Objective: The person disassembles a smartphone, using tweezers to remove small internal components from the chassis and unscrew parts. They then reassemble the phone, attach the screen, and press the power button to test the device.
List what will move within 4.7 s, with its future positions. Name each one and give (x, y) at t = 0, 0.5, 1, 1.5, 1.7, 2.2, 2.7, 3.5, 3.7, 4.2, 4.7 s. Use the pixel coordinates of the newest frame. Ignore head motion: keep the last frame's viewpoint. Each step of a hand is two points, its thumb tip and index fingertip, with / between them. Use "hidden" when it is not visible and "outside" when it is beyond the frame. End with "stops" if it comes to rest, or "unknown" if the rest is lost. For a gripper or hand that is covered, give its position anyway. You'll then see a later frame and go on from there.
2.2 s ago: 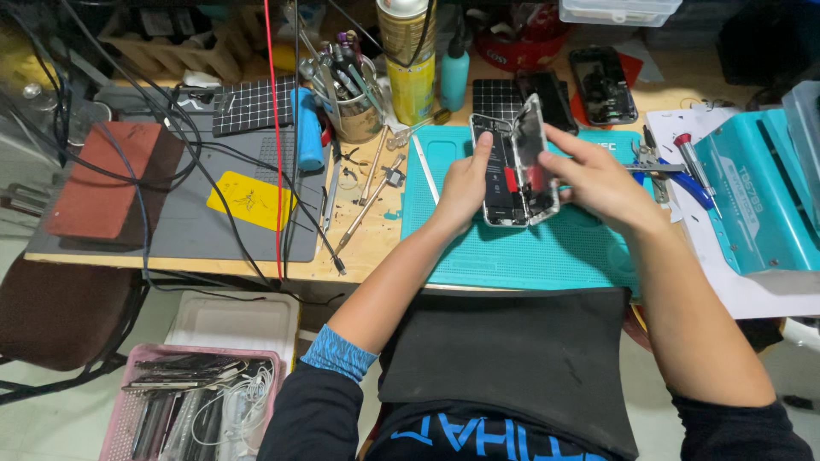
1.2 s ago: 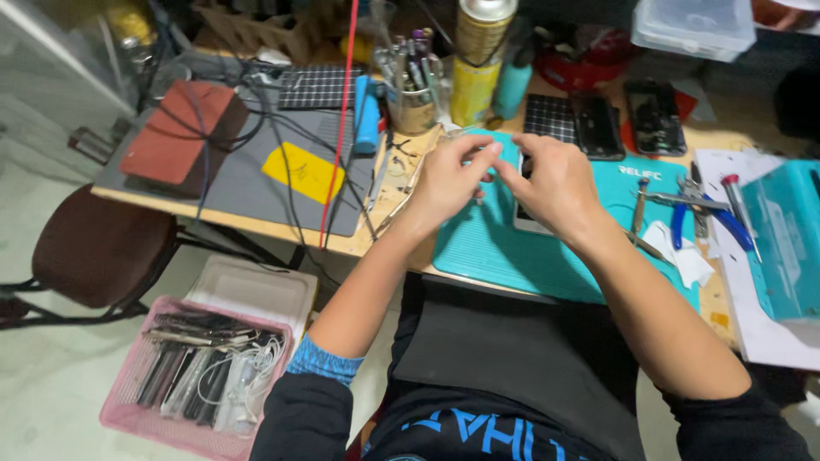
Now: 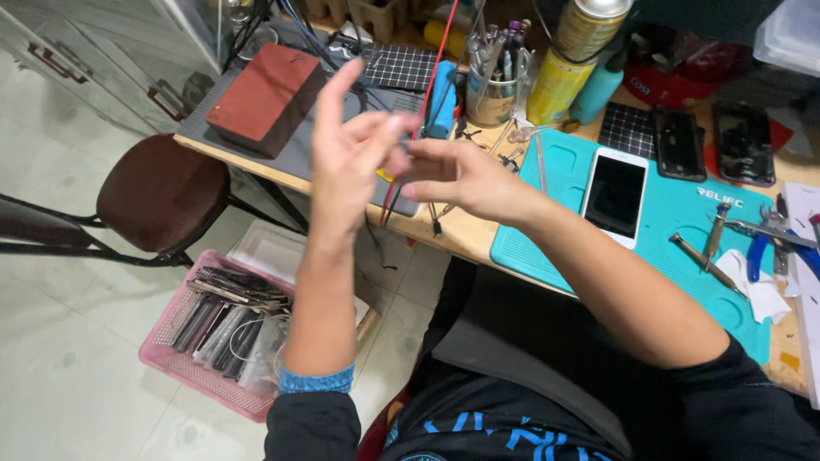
white smartphone: (615, 196) (615, 196) (615, 196) (603, 210) (601, 204) (607, 128) (614, 123) (623, 129) (627, 128) (643, 134) (627, 156)
dark blue charging cable: (384, 113) (476, 116) (438, 143) (481, 148) (473, 162) (469, 177) (473, 179) (487, 182) (493, 182) (450, 174) (450, 174)
left hand: (389, 131)/(359, 80) (559, 167)/(563, 130) (604, 197)/(560, 195) (627, 214)/(600, 130) (630, 212)/(593, 129) (601, 97)/(587, 102) (601, 87)/(588, 104) (616, 103)/(595, 91) (616, 108)/(591, 85) (639, 137)/(603, 73) (646, 163)/(599, 86)
right hand: (401, 186)/(380, 143) (618, 183)/(599, 180) (661, 232)/(655, 236) (684, 218)/(677, 210) (676, 202)/(662, 201) (628, 205)/(608, 216) (621, 190)/(608, 201) (626, 200)/(619, 216) (622, 202)/(618, 217) (633, 203)/(651, 157) (598, 184)/(617, 154)

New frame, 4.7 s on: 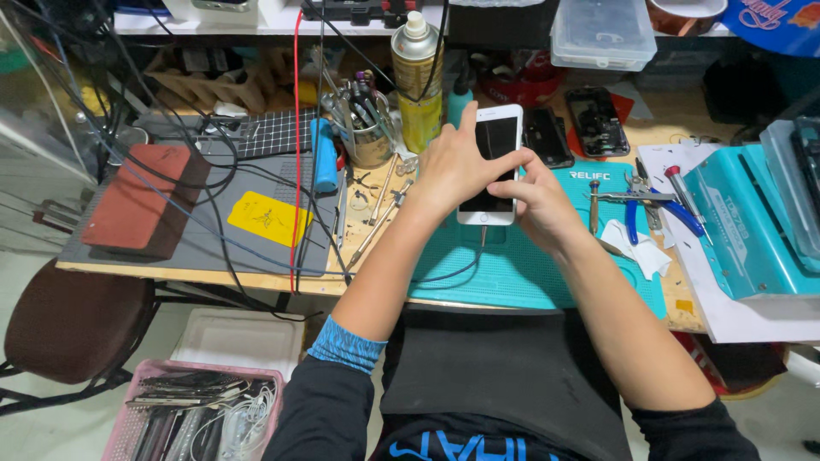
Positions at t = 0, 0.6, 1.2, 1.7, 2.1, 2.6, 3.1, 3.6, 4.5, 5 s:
white smartphone: (492, 164) (519, 154) (508, 151) (498, 148) (477, 134) (465, 128) (465, 130) stops
left hand: (524, 158)/(467, 100) (496, 160)/(497, 150) (476, 120)/(519, 132) (460, 117)/(516, 125) (439, 115)/(495, 112) (431, 119)/(485, 125) (428, 121)/(486, 122) (425, 118)/(488, 121) (428, 115)/(493, 113) (437, 118)/(496, 121)
right hand: (491, 188)/(499, 156) (536, 153)/(528, 145) (538, 128)/(517, 117) (510, 122)/(512, 110) (470, 172)/(508, 112) (459, 181)/(488, 123) (460, 178)/(494, 117) (465, 177)/(495, 125) (457, 182)/(495, 127) (458, 181)/(495, 132)

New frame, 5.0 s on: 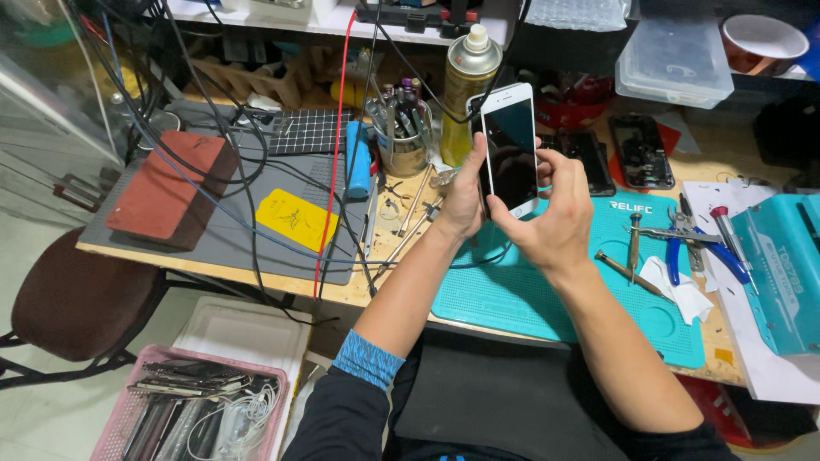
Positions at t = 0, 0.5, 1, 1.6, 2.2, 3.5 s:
white smartphone: (509, 151) (509, 152) (509, 153) (505, 154) (509, 156) (522, 187)
left hand: (476, 132)/(536, 141) (476, 132)/(535, 138) (472, 131)/(533, 130) (468, 131)/(526, 125) (471, 131)/(530, 128) (499, 131)/(550, 150)
right hand: (492, 199)/(537, 153) (492, 202)/(538, 142) (491, 204)/(536, 150) (487, 205)/(536, 148) (490, 206)/(539, 146) (586, 152)/(561, 158)

